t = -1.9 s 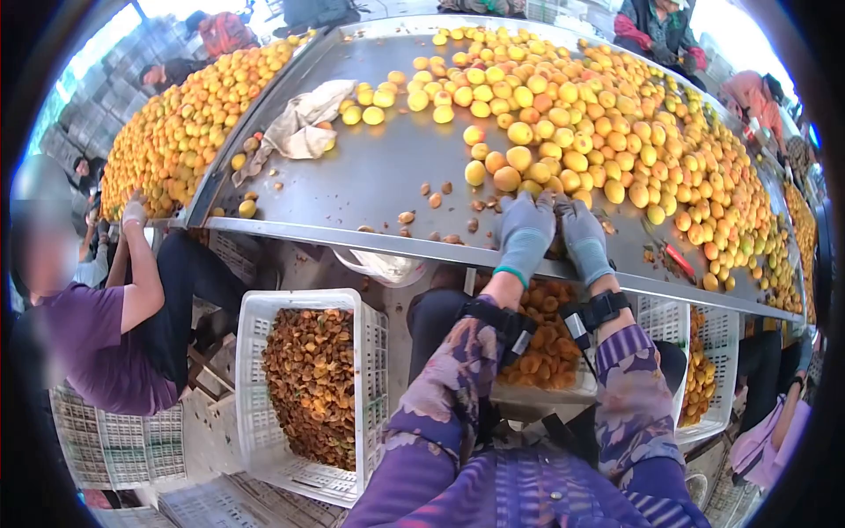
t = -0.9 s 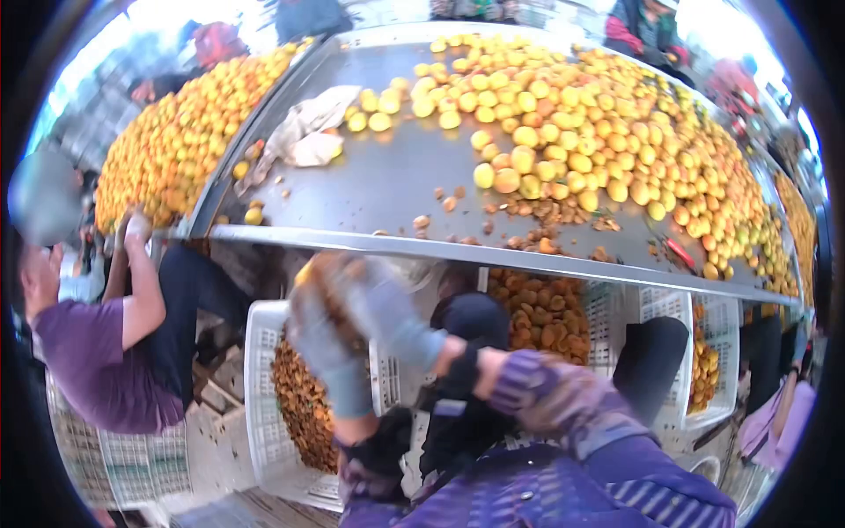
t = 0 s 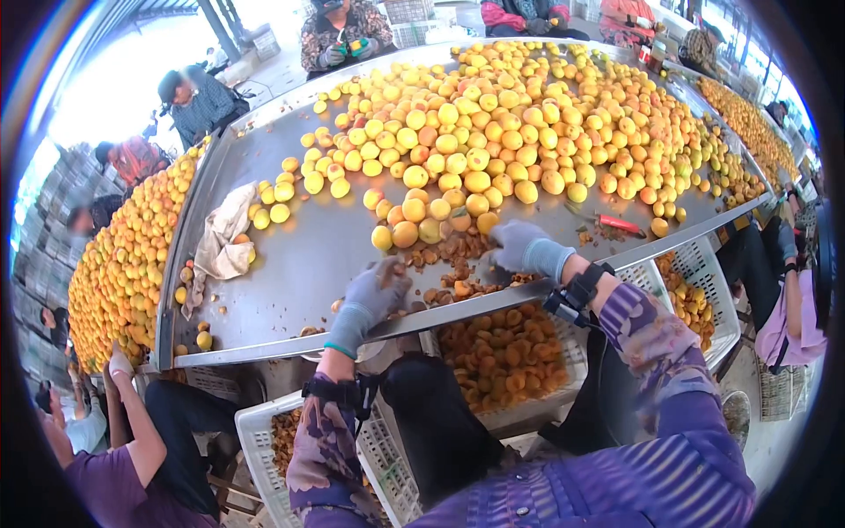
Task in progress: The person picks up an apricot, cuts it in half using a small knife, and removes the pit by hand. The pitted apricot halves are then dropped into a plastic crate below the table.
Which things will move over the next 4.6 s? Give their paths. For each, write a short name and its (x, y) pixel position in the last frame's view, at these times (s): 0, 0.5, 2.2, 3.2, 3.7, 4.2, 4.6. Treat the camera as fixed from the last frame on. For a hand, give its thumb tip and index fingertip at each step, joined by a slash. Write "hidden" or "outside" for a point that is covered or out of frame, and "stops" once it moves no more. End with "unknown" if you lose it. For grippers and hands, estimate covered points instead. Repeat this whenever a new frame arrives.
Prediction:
handful of apricot pits and scraps: (458, 257) (456, 261) (247, 444) hidden hidden hidden hidden
yellow-orange apricot: hidden hidden hidden hidden (512, 235) (557, 256) (557, 256)
left hand: (403, 281)/(386, 258) (457, 276)/(451, 242) (233, 444)/(234, 427) (385, 191)/(374, 189) (384, 163)/(363, 154) (374, 170)/(359, 166) (422, 182)/(412, 168)
right hand: (493, 252)/(501, 237) (481, 260)/(473, 246) (241, 437)/(249, 422) (615, 221)/(621, 208) (611, 227)/(615, 211) stops

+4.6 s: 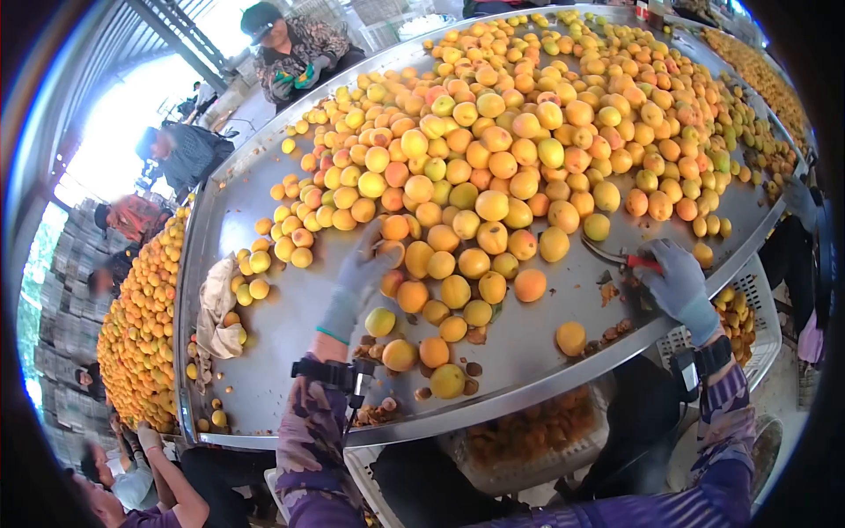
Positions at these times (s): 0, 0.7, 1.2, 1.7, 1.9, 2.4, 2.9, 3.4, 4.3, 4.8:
red-handled curved knife: (629, 260) (636, 240) (634, 271) (591, 271) (571, 279) (573, 282) (569, 286) (567, 286) (585, 278) (551, 285)
split orange apricot: hidden hidden hidden hidden hidden hidden hidden (401, 243) (538, 382) (526, 355)
left hand: (390, 252)/(379, 228) (417, 318)/(409, 294) (417, 231)/(397, 221) (403, 232)/(389, 221) (415, 229)/(397, 219) (413, 248)/(400, 229) (405, 247)/(396, 242) (405, 254)/(397, 221) (409, 311)/(408, 295) (502, 359)/(528, 329)
right hand: (643, 273)/(648, 255) (651, 265)/(656, 246) (624, 297)/(619, 291) (587, 308)/(585, 300) (571, 313)/(572, 308) (571, 318)/(573, 310) (563, 321)/(569, 312) (565, 320)/(567, 307) (587, 312)/(580, 309) (554, 315)/(557, 311)

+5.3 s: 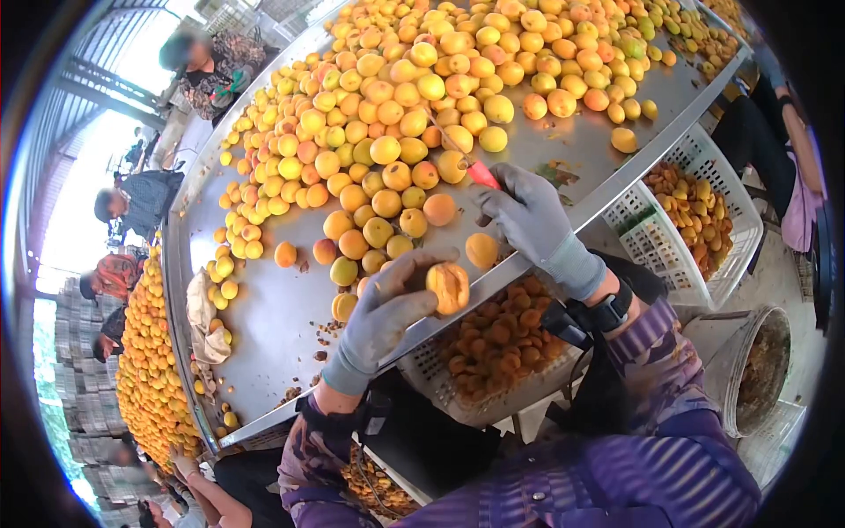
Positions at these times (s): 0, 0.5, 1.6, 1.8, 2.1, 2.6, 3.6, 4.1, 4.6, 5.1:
red-handled curved knife: (474, 168) (492, 161) (444, 244) (438, 260) (438, 268) (432, 273) (436, 274) (435, 273) (438, 273) (420, 276)
yellow-orange apricot: (483, 249) (483, 249) (379, 240) (379, 244) (383, 252) (384, 258) (389, 266) (385, 265) stops
left hand: (436, 300)/(451, 255) (486, 311)/(489, 266) (372, 260)/(368, 199) (375, 269)/(373, 205) (381, 278)/(379, 212) (394, 278)/(376, 220) (399, 282)/(380, 229) (389, 276)/(383, 227) (407, 276)/(378, 225) (397, 272)/(375, 229)
right hand: (475, 195)/(480, 193) (491, 187)/(501, 195) (458, 249)/(448, 275) (446, 270)/(446, 292) (441, 285)/(447, 291) (433, 289)/(444, 288) (435, 296)/(430, 278) (433, 293)/(435, 283) (435, 293)/(434, 279) (425, 299)/(416, 289)

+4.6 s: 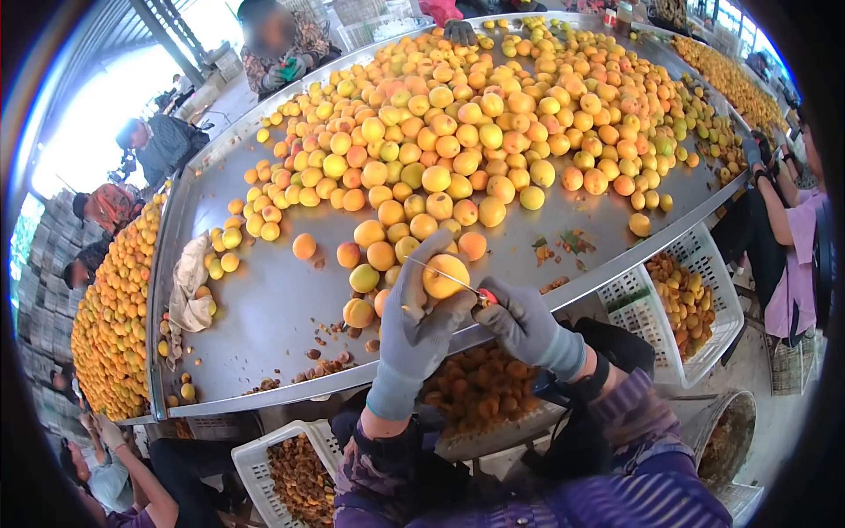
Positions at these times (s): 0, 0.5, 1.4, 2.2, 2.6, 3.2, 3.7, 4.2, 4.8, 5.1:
red-handled curved knife: (481, 296) (467, 293) (529, 261) (528, 258) (608, 194) (610, 190) (609, 199) (587, 237) (569, 227) (549, 241)
yellow-orange apricot: (445, 276) (438, 275) (449, 284) (448, 273) (498, 307) (508, 311) (505, 301) (492, 295) stops
left hand: (465, 288)/(445, 238) (458, 282)/(437, 241) (460, 288)/(466, 240) (461, 285)/(453, 241) (502, 321)/(498, 281) (508, 323)/(508, 284) (507, 297)/(507, 267) (506, 307)/(504, 271) (496, 313)/(499, 277) (495, 314)/(495, 272)
right hand: (476, 311)/(474, 300) (473, 312)/(455, 305) (509, 299)/(494, 267) (527, 261)/(505, 277) (589, 190)/(548, 221) (598, 188)/(551, 216) (585, 197)/(551, 216) (541, 240)/(525, 242) (539, 236)/(513, 230) (519, 248)/(504, 245)

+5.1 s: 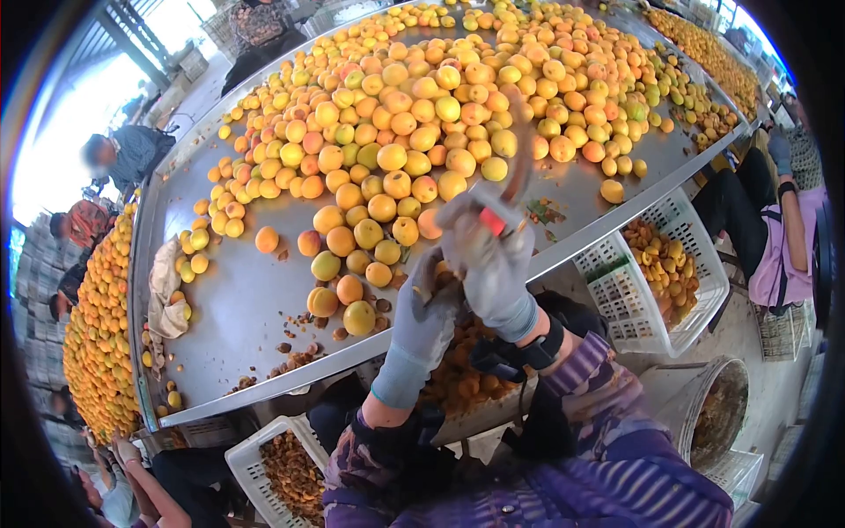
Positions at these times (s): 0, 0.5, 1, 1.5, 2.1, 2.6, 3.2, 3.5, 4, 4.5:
red-handled curved knife: (499, 211) (524, 170) (542, 172) (494, 169) (430, 215) (422, 215) (415, 258) (414, 263) (407, 265) (402, 268)
blushed orange apricot: (430, 223) (430, 223) (430, 223) (430, 223) (431, 224) (402, 238) (363, 235) (367, 241) (358, 241) (339, 241)
left hand: (455, 293)/(452, 249) (468, 279)/(453, 225) (442, 254)/(460, 250) (431, 252)/(464, 263) (394, 254)/(397, 240) (381, 245)/(388, 227) (345, 246)/(354, 218) (357, 254)/(355, 219) (333, 251)/(345, 217) (309, 247)/(328, 215)
right hand: (464, 222)/(451, 219) (524, 162)/(486, 190) (544, 157)/(509, 182) (471, 179)/(471, 187) (440, 231)/(443, 209) (411, 255)/(402, 218) (413, 279)/(415, 263) (409, 283)/(413, 262) (401, 285)/(417, 267) (401, 289)/(407, 261)

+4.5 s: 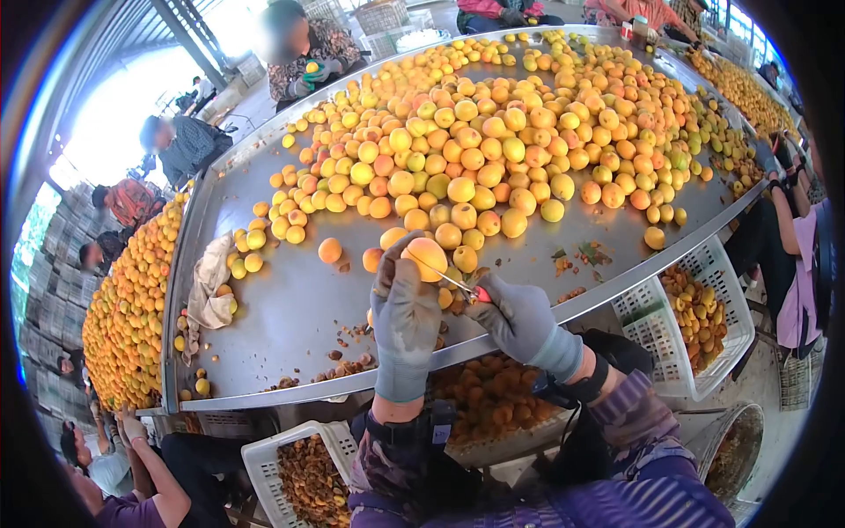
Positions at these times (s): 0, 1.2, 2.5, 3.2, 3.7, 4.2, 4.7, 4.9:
red-handled curved knife: (474, 292) (481, 300) (499, 251) (483, 291) (500, 310) (592, 221) (614, 222) (605, 233)
blushed orange apricot: (424, 260) (423, 265) (467, 281) (465, 288) (463, 292) (494, 290) (512, 299) (512, 300)
left hand: (400, 262)/(416, 236) (369, 257)/(418, 238) (473, 289)/(469, 257) (449, 277)/(478, 281) (430, 261)/(479, 271) (501, 304)/(501, 259) (525, 312)/(516, 268) (527, 316)/(523, 277)
right hand: (471, 310)/(478, 286) (480, 319)/(488, 296) (487, 272)/(481, 270) (467, 300)/(480, 285) (496, 323)/(498, 326) (569, 225)/(554, 245) (596, 217)/(569, 229) (575, 227)/(561, 237)

